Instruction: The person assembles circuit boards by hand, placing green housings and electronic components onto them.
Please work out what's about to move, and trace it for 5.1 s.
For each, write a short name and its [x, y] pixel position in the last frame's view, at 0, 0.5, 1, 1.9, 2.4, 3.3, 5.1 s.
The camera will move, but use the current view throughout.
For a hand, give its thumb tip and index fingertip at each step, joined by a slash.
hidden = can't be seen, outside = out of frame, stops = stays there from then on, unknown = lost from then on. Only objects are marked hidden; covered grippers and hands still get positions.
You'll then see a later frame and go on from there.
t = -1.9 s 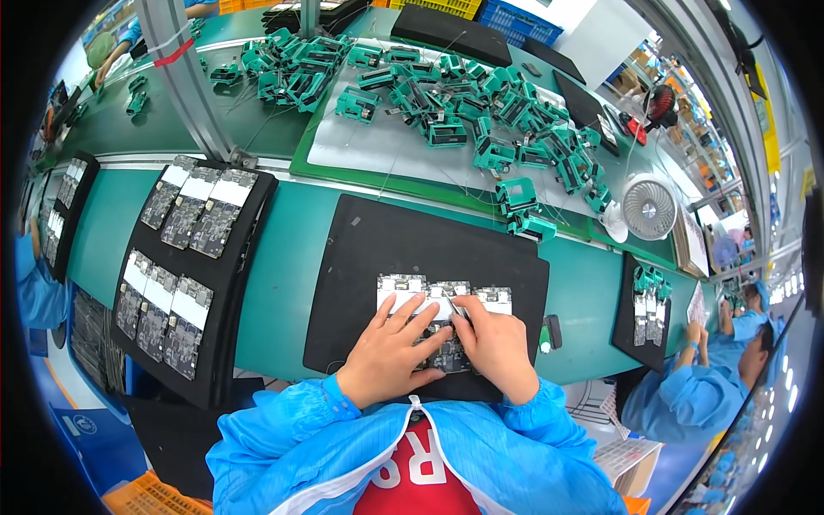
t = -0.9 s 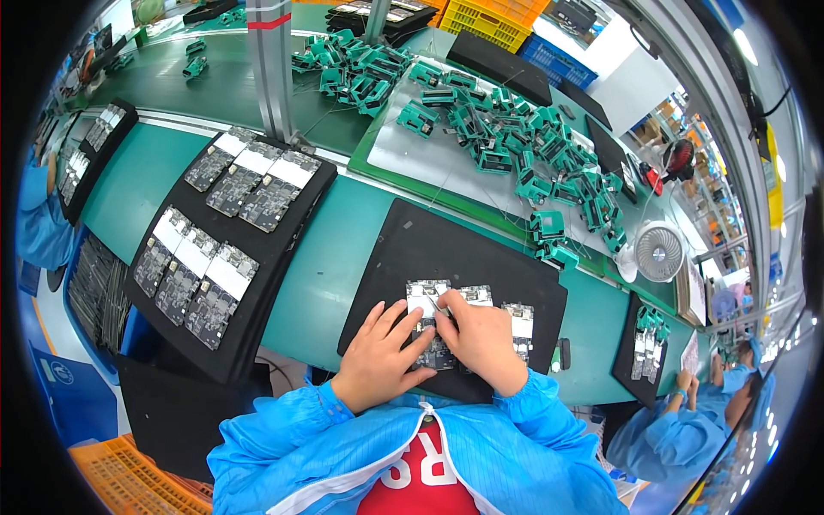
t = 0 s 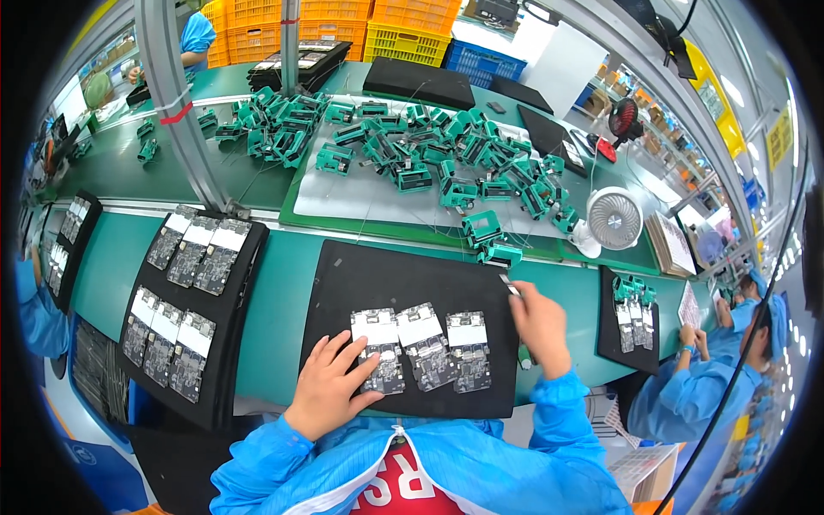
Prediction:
metal tweezers: [510, 286] hidden hidden hidden hidden hidden [535, 301]
green housing with wire: [482, 228] [479, 228] [504, 195] [412, 281] [398, 276] hidden [398, 276]
green housing with wire: [460, 196] [460, 196] [433, 186] [348, 262] [336, 267] [355, 277] [334, 265]
green housing with wire: [501, 255] [501, 255] [501, 255] [498, 255] [467, 265] hidden [451, 273]
bunch of green housings: hidden hidden hidden hidden [286, 133] [284, 131] [512, 167]
left hand: [377, 396]/[377, 360] [437, 230]/[446, 194] [417, 205]/[421, 168] [404, 296]/[413, 256] [397, 294]/[393, 258] [403, 314]/[394, 299] [392, 310]/[401, 270]
right hand: [513, 299]/[517, 284] [479, 252]/[489, 225] [508, 224]/[522, 193] [510, 271]/[504, 237] [466, 275]/[474, 260] [296, 154]/[284, 111] [525, 170]/[498, 138]

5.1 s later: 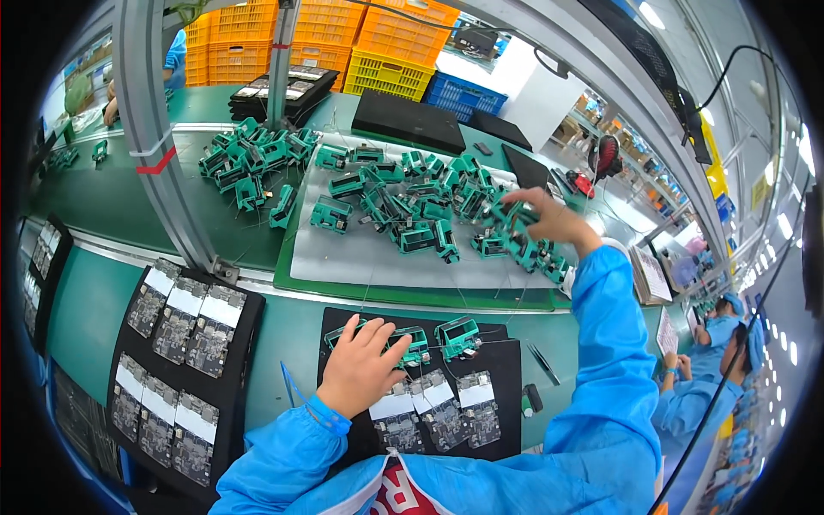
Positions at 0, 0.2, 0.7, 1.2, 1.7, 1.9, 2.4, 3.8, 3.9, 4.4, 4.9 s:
bunch of green housings: [515, 225] [487, 240] [478, 233] hidden hidden hidden hidden hidden hidden hidden hidden
bunch of green housings: hidden hidden [270, 199] [270, 199] [270, 199] [270, 199] [266, 199] [276, 224] [310, 233] [352, 246] [355, 256]
right hand: [529, 229]/[503, 196] [499, 250]/[480, 208] [527, 258]/[511, 244] [477, 249]/[481, 224] [492, 254]/[475, 242] [484, 232]/[470, 218] [261, 214]/[265, 164] [322, 235]/[303, 212] [357, 248]/[336, 228] [382, 278]/[388, 255] [370, 228]/[375, 215]

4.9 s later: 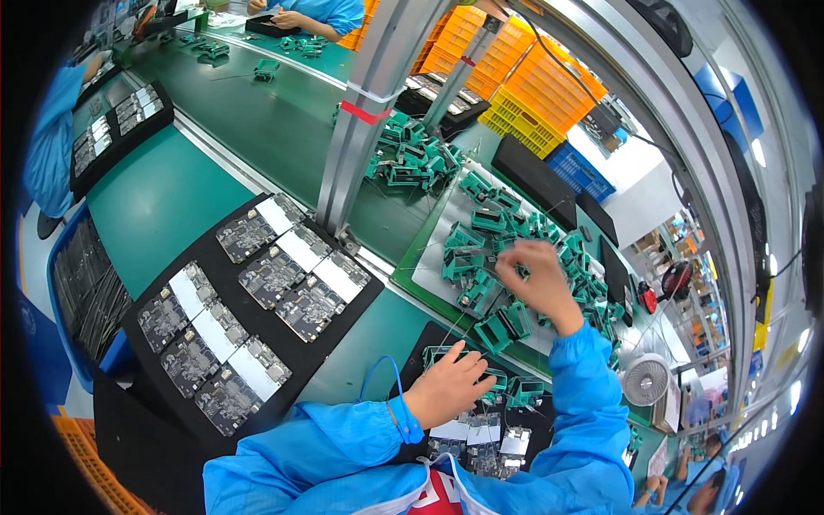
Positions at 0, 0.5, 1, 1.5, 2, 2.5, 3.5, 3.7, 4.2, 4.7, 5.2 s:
bunch of green housings: [415, 157] [409, 161] [411, 160] [407, 154] [580, 250] [574, 292] hidden hidden hidden hidden hidden
bunch of green housings: hidden hidden hidden hidden [418, 193] [418, 193] [418, 193] [418, 193] [390, 187] [594, 191] [582, 364]
left hand: [468, 406]/[492, 378] [470, 405]/[469, 398] [469, 406]/[468, 400] [469, 410]/[471, 398] [458, 406]/[486, 379] [456, 405]/[484, 380] [459, 405]/[486, 378] [457, 407]/[486, 378] [469, 408]/[486, 385] [456, 405]/[482, 379] [452, 402]/[481, 377]
right hand: [496, 270]/[503, 261] [409, 191]/[415, 162] [415, 197]/[416, 165] [418, 176]/[423, 171] [575, 274]/[571, 267] [532, 361]/[538, 349] [554, 313]/[566, 297] [514, 247]/[522, 228] [381, 212]/[391, 172] [573, 191]/[582, 167] [570, 380]/[596, 364]

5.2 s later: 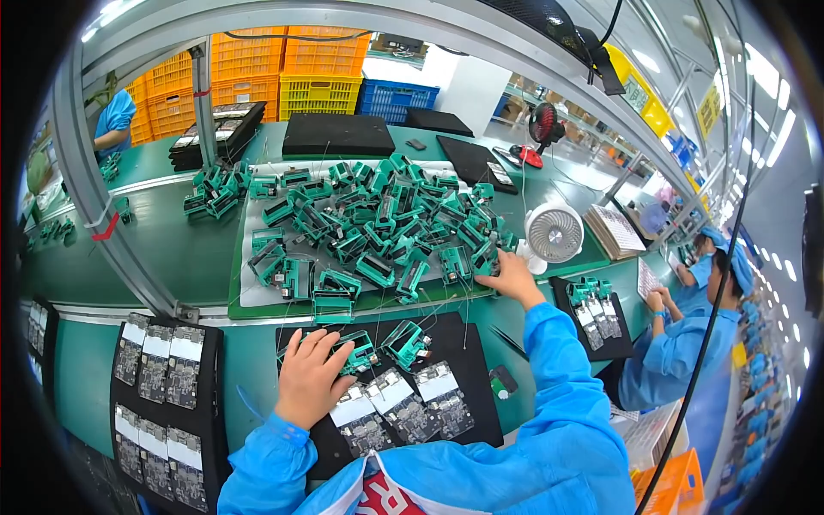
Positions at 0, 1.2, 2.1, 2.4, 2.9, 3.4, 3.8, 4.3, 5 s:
bunch of green housings: [212, 197] [212, 197] [203, 205] [219, 196] [225, 190] [232, 137] [290, 165] [299, 162] [281, 160]
left hand: [350, 381]/[351, 346] [361, 379]/[358, 344] [366, 367]/[366, 350] [381, 358]/[376, 351] [386, 362]/[381, 345] [365, 374]/[366, 344] stops
right hand: [479, 282]/[498, 250] [480, 262]/[488, 256] [235, 217]/[226, 185] [241, 199]/[225, 174] [246, 192]/[233, 175] [243, 142]/[248, 122] [297, 164]/[295, 147] [313, 154]/[325, 143] [318, 144]/[320, 144]

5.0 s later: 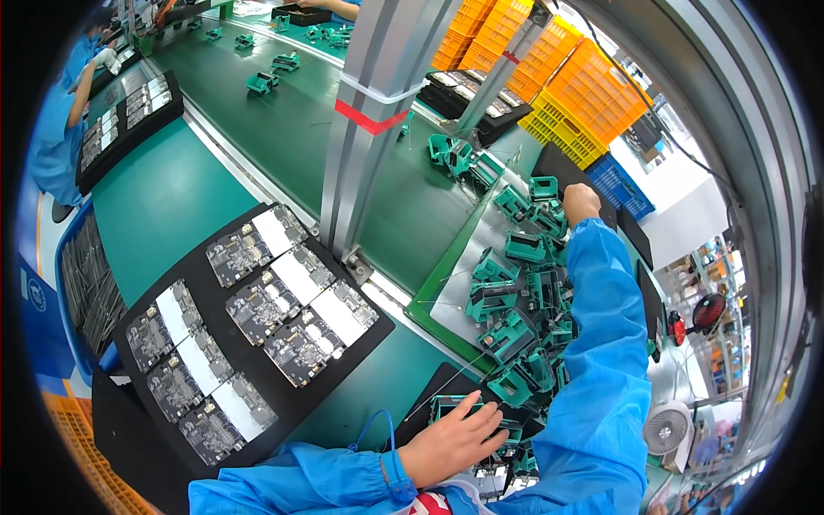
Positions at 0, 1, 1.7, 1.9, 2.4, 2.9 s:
bunch of green housings: [451, 153] [447, 156] [507, 165] [501, 215] [505, 222] [520, 236]
left hand: [479, 447]/[504, 431] [482, 459]/[506, 450] [481, 443]/[505, 427] [483, 445]/[505, 428] [471, 450]/[505, 427] [467, 450]/[500, 422]
right hand: [570, 199]/[570, 200] [450, 175]/[452, 156] [517, 195]/[519, 176] [517, 239]/[514, 223] [499, 225]/[511, 195] [570, 387]/[578, 357]

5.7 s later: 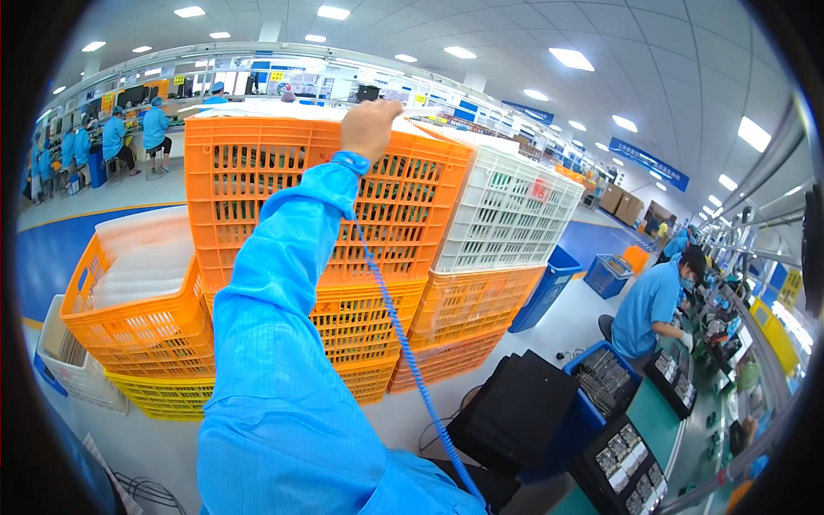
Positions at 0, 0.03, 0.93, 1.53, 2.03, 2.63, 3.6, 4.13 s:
white foam sheet: [309, 112] [309, 112] [309, 120] [309, 120] [341, 120] [353, 119] [329, 103] [346, 72]
left hand: [388, 111]/[393, 109] [396, 113]/[401, 112] [354, 289]/[356, 281] [334, 223]/[338, 214] [234, 113]/[233, 114] [271, 113]/[260, 110] [286, 104]/[279, 99] [325, 30]/[316, 26]
right hand: outside outside outside/[597, 504] outside outside outside outside/[592, 511] outside/[589, 511]

